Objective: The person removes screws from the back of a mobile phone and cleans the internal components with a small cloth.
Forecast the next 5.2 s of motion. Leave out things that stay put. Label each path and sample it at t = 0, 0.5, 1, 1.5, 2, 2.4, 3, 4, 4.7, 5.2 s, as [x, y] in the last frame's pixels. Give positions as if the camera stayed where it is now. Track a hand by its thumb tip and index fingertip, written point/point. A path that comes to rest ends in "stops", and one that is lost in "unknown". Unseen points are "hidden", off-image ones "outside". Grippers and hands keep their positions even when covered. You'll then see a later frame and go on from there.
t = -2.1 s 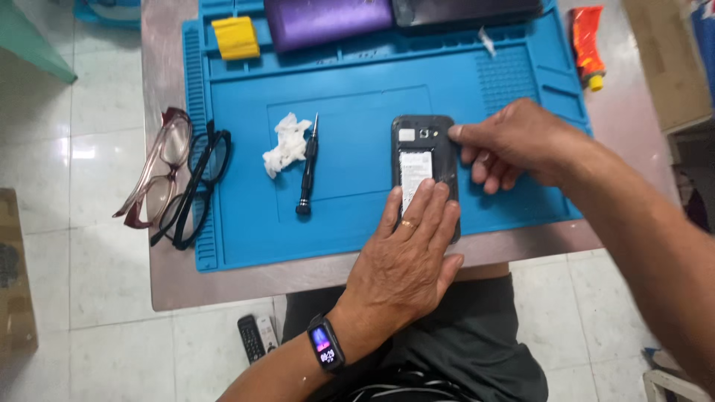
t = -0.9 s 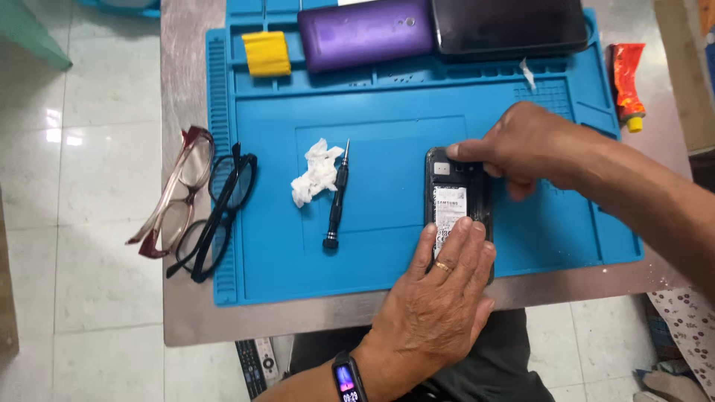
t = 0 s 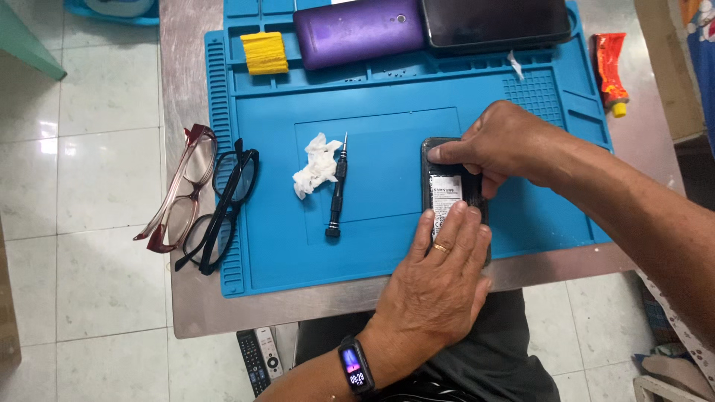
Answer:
black precision screwdriver: [338, 190] [338, 190] [338, 190] [338, 190] [338, 190] [338, 190] [338, 190] [338, 190] [338, 190] [360, 206]
left hand: [488, 282]/[488, 228] [489, 281]/[488, 229] [492, 281]/[494, 231] [490, 279]/[491, 230] [489, 280]/[491, 231] [486, 282]/[490, 232] [489, 278]/[494, 231] [461, 273]/[423, 250] [446, 250]/[424, 252] [359, 234]/[352, 244]
right hand: [426, 155]/[472, 168] [434, 143]/[471, 162] [440, 136]/[465, 165] [449, 162]/[489, 181] [462, 158]/[490, 179] [450, 138]/[487, 175] [474, 176]/[510, 206] [476, 238]/[505, 258] [485, 213]/[490, 213] [433, 256]/[397, 246]

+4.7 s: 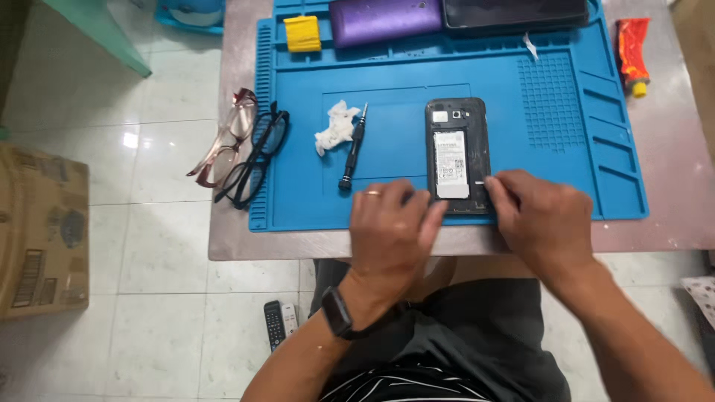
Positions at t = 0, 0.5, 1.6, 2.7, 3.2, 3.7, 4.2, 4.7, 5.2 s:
black precision screwdriver: [354, 148] [369, 157] [501, 129] hidden [539, 12] [543, 21] [534, 38] [559, 9] hidden
crumpled white tissue: [336, 127] [336, 127] [336, 127] [336, 127] [336, 127] [336, 127] [334, 116] [331, 104] [534, 109]
left hand: [445, 204]/[424, 204] [367, 183]/[359, 189] [451, 137]/[453, 131] [342, 61]/[339, 65] [422, 92]/[416, 94] [409, 72]/[404, 79] [366, 68]/[375, 83] [329, 108]/[311, 128] [511, 115]/[508, 123]
right hand: [492, 182]/[498, 183] [426, 197]/[392, 179] [524, 116]/[505, 122] unknown

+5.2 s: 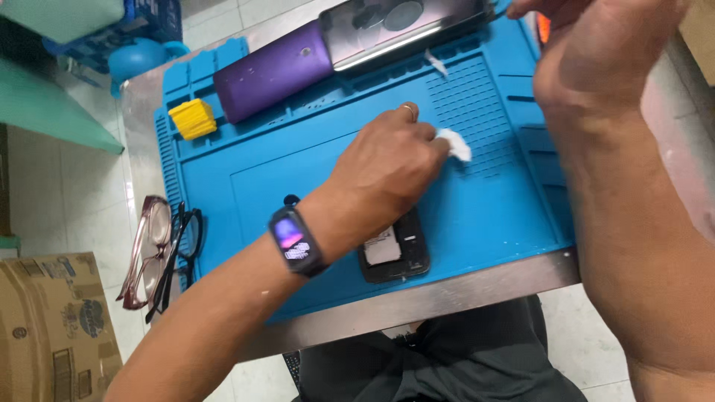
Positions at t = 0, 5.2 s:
crumpled white tissue: [452, 144] [473, 212]
left hand: [428, 157]/[428, 166] [454, 238]/[452, 240]

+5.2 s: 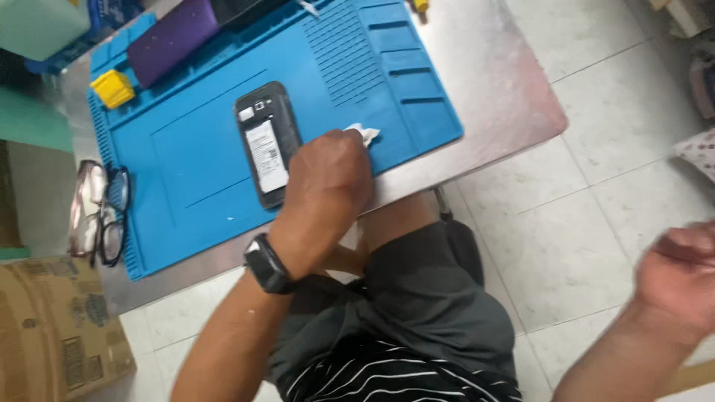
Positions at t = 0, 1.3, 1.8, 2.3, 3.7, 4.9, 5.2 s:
black precision screwdriver: hidden hidden hidden outside [225, 19] [290, 40] [343, 65]
crumpled white tissue: [362, 135] [221, 223] [175, 184] [137, 153] stops
left hand: [352, 163]/[354, 167] [234, 233]/[229, 230] [159, 126]/[156, 145] [235, 138]/[220, 102] [290, 221]/[251, 114] [217, 123]/[217, 104] [223, 122]/[220, 102]

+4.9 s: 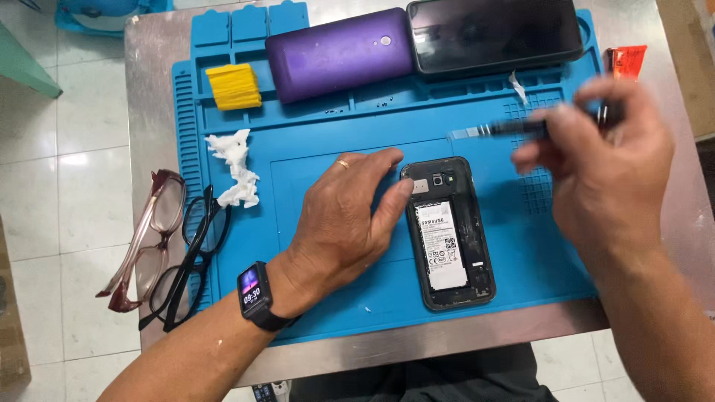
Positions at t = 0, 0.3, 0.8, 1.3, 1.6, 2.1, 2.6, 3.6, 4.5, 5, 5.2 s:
black precision screwdriver: [534, 125] [547, 158] [542, 161] [541, 161] [540, 161] [541, 162] [541, 162] [542, 163] [570, 163] [563, 141] [552, 147]
left hand: [406, 187]/[398, 156] [403, 183]/[400, 154] [406, 185]/[402, 155] [407, 184]/[403, 154] [407, 186]/[403, 154] [409, 186]/[405, 154] [410, 188]/[406, 153] [437, 204]/[445, 156] [454, 196]/[462, 158] [455, 191]/[459, 160] [452, 191]/[445, 153]
right hand: [554, 108]/[579, 97] [566, 148]/[591, 139] [556, 152]/[582, 142] [555, 154]/[580, 140] [554, 155]/[578, 142] [553, 152]/[577, 139] [554, 153]/[577, 140] [553, 153]/[575, 146] [587, 151]/[615, 147] [572, 116]/[612, 102] [568, 123]/[599, 113]

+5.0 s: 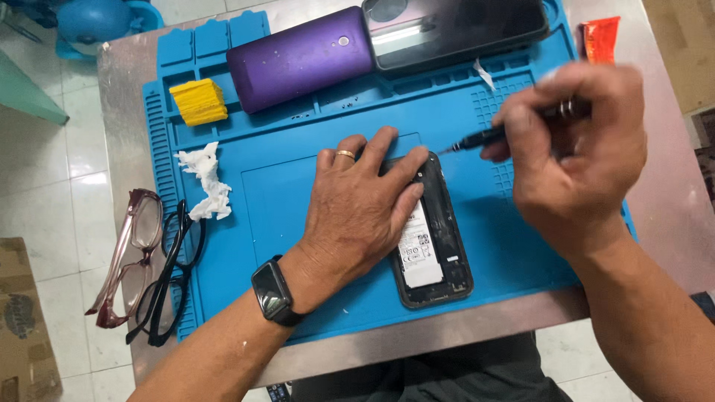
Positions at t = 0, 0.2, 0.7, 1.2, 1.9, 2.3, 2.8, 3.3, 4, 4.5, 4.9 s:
black precision screwdriver: [508, 130] [504, 136] [496, 135] [492, 138] [493, 138] [502, 135] [498, 137] [493, 137] stops
left hand: [420, 187]/[422, 155] [419, 187]/[407, 150] [421, 189]/[406, 151] [420, 191]/[406, 151] [423, 191]/[433, 159] [419, 187]/[433, 159] [408, 176]/[414, 153] stops
right hand: [517, 103]/[550, 85] [517, 109]/[545, 97] [500, 112]/[525, 102] [489, 119]/[511, 107] [491, 116]/[513, 106] [506, 110]/[529, 100] [498, 112]/[522, 101] [491, 114]/[515, 103] [491, 118]/[513, 106] stops

